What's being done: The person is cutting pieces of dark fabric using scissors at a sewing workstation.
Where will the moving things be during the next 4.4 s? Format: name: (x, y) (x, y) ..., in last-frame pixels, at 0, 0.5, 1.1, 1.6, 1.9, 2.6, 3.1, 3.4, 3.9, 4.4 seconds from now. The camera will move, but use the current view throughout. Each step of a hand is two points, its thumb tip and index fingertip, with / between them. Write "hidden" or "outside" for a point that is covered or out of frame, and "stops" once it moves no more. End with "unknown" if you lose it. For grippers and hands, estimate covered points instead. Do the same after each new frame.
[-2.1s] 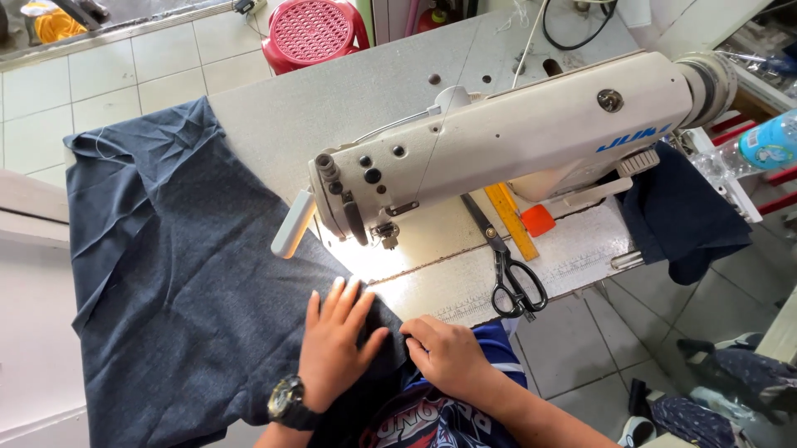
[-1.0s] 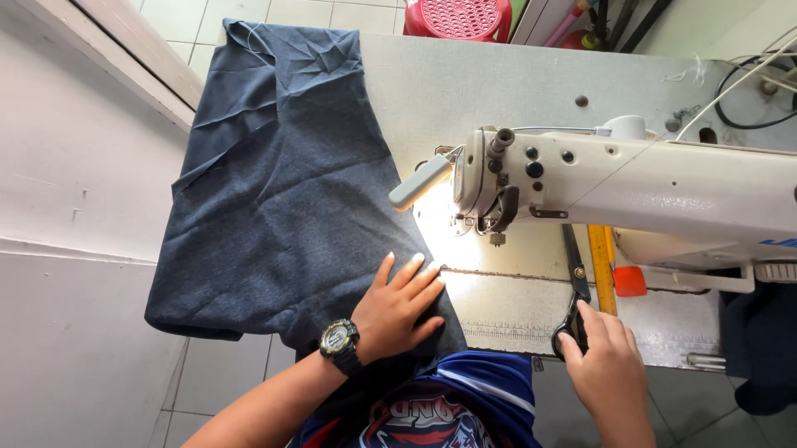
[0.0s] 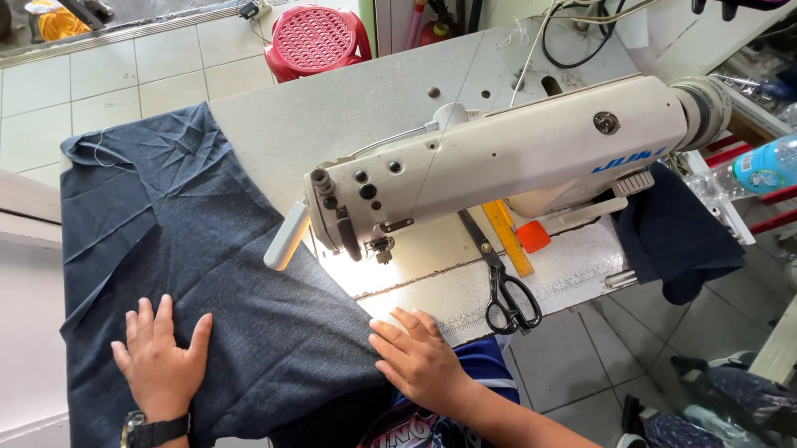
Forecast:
large dark blue-gray fabric: (205, 280) (206, 280) (205, 280) (201, 288) (201, 286) (195, 289) (194, 285) (188, 290) (184, 303) (195, 313)
black tailor scissors: (493, 265) (493, 265) (493, 265) (493, 265) (493, 265) (493, 265) (493, 265) (493, 265) (493, 267) (459, 370)
left hand: (209, 323)/(165, 299) (210, 323)/(166, 301) (172, 323)/(121, 309) (177, 335)/(122, 325) (307, 341)/(274, 302) (360, 337)/(335, 295) (356, 334)/(331, 292) (349, 326)/(324, 288) (328, 302)/(301, 266) (316, 284)/(287, 250)
right hand: (376, 362)/(369, 340) (377, 362)/(371, 340) (377, 362)/(370, 340) (385, 361)/(376, 339) (385, 361)/(377, 339) (389, 367)/(383, 348) (404, 372)/(401, 357) (491, 322)/(491, 302) (507, 322)/(510, 284) (499, 417)/(483, 376)

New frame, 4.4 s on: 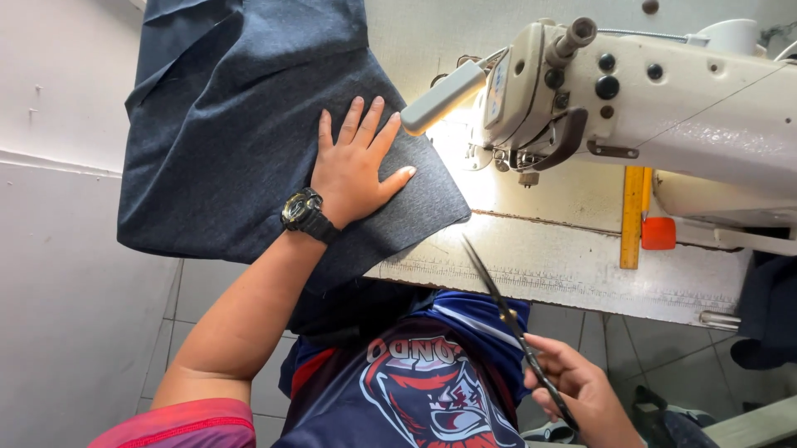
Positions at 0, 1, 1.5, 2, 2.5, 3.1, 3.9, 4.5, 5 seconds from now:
large dark blue-gray fabric: (280, 137) (274, 150) (283, 161) (281, 161) (279, 161) (281, 171) (282, 176) (288, 177) (291, 167)
black tailor scissors: (511, 321) (460, 300) (455, 301) (458, 313) (446, 302) (436, 288) (415, 264) (435, 294) (420, 270)
left hand: (411, 169)/(398, 116) (417, 185)/(404, 130) (417, 195)/(412, 154) (371, 184)/(362, 148) (375, 191)/(366, 154) (378, 198)/(369, 162) (383, 216)/(376, 179) (380, 221)/(373, 183) (375, 211)/(358, 163)
right hand: (533, 382)/(526, 337) (478, 363)/(476, 317) (470, 366)/(467, 319) (472, 375)/(472, 329) (456, 363)/(458, 318) (442, 350)/(447, 307) (420, 325)/(425, 283) (443, 360)/(449, 314) (424, 334)/(430, 292)

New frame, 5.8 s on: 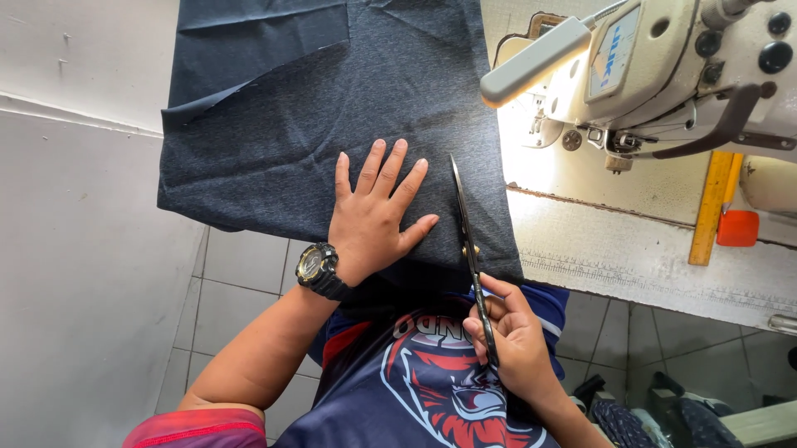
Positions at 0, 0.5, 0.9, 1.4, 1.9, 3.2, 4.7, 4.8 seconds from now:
large dark blue-gray fabric: (342, 143) (342, 140) (341, 140) (344, 133) (353, 111) (365, 122) (391, 134) (398, 139)
left hand: (436, 217)/(424, 163) (438, 230)/(428, 176) (433, 209)/(419, 161) (429, 211)/(410, 146) (432, 226)/(417, 162) (442, 223)/(423, 153) (435, 187)/(419, 113) (438, 200)/(421, 127)

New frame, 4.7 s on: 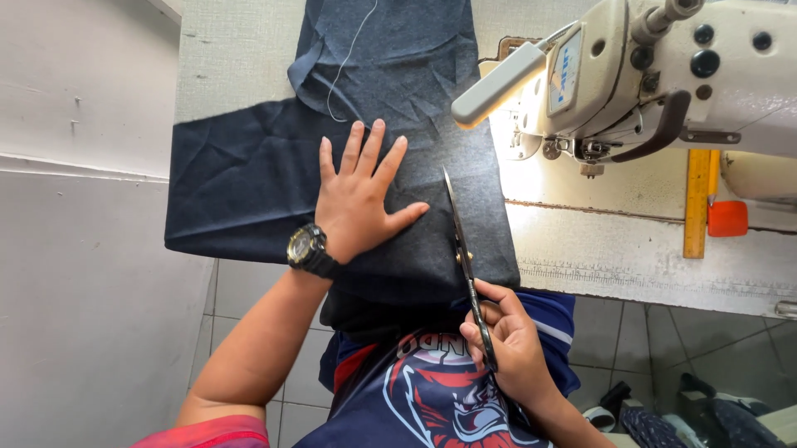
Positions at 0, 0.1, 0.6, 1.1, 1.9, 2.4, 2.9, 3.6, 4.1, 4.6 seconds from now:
large dark blue-gray fabric: (380, 162) (386, 166) (397, 172) (403, 175) (413, 175) (414, 165) (415, 152) (407, 177) (412, 193) (411, 192)
black tailor scissors: (466, 264) (466, 263) (469, 273) (468, 267) (488, 292) (493, 295) (493, 294) (495, 296) (494, 307) (480, 298)
left hand: (426, 207)/(404, 139) (430, 219)/(407, 152) (437, 237)/(412, 170) (434, 230)/(411, 176) (411, 161)/(382, 123) unknown
right hand: (464, 326)/(471, 285) (464, 326)/(471, 285) (466, 335)/(474, 293) (465, 331)/(473, 289) (491, 356)/(497, 312) (497, 358)/(502, 314) (500, 359)/(502, 313) (502, 362)/(505, 316) (505, 373)/(504, 327) (488, 363)/(489, 315)

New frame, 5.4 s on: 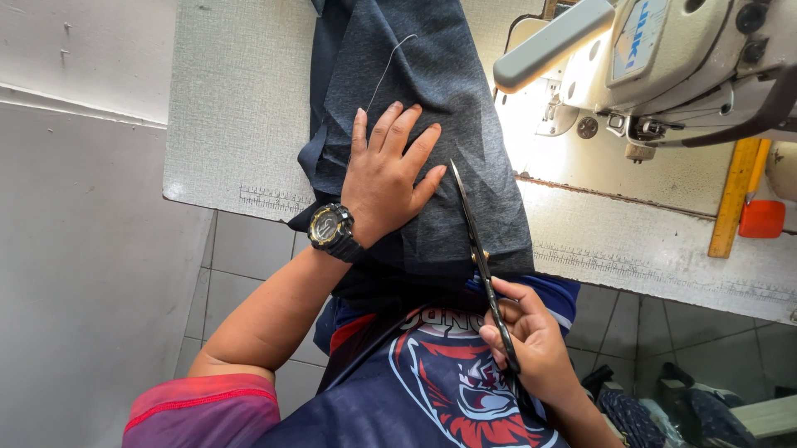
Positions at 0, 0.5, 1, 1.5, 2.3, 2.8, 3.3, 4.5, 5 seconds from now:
large dark blue-gray fabric: (423, 156) (431, 159) (429, 156) (427, 153) (427, 148) (428, 147) (422, 136) stops
black tailor scissors: (482, 264) (482, 262) (484, 264) (480, 261) (479, 248) (476, 244) (478, 245) (482, 250) (479, 242)
left hand: (443, 166)/(437, 129) (438, 133)/(429, 103) unknown
right hand: (485, 329)/(490, 283) (485, 330)/(491, 282) (484, 332)/(491, 286) (480, 327)/(487, 283) (477, 313)/(484, 271) (474, 310)/(483, 267) (474, 310)/(483, 268) (483, 314)/(490, 270) (479, 307)/(485, 263)

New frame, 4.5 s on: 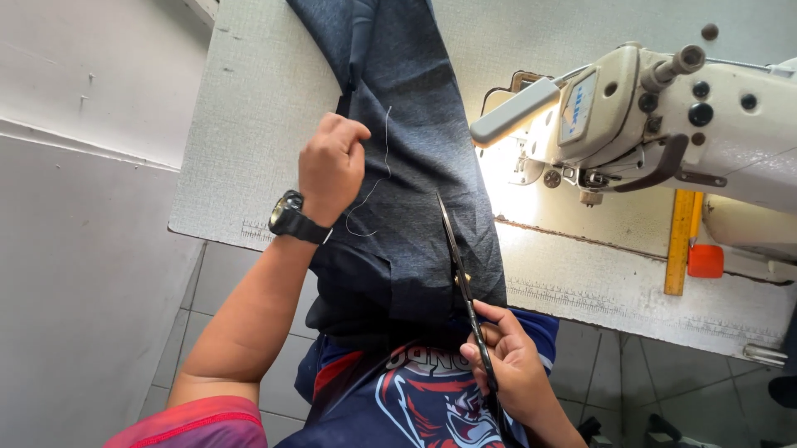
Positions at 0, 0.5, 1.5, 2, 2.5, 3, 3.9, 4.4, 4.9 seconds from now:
black tailor scissors: (464, 286) (461, 278) (461, 273) (454, 252) (451, 248) (451, 248) (445, 228) (444, 226) (442, 217)
left hand: (350, 142)/(365, 134) (376, 165)/(365, 144) (364, 171)/(378, 162) (363, 173)/(374, 174) (362, 173)/(371, 176) (360, 175)/(368, 179) (362, 178)/(367, 183) (361, 177)/(366, 183) (365, 173)/(370, 171)
right hand: (466, 346)/(472, 306) (462, 339)/(467, 298) (462, 333)/(468, 294) (454, 310)/(459, 276) (450, 305)/(456, 268) (448, 304)/(457, 268) (445, 283)/(454, 251) (442, 283)/(453, 249) (439, 273)/(451, 240)

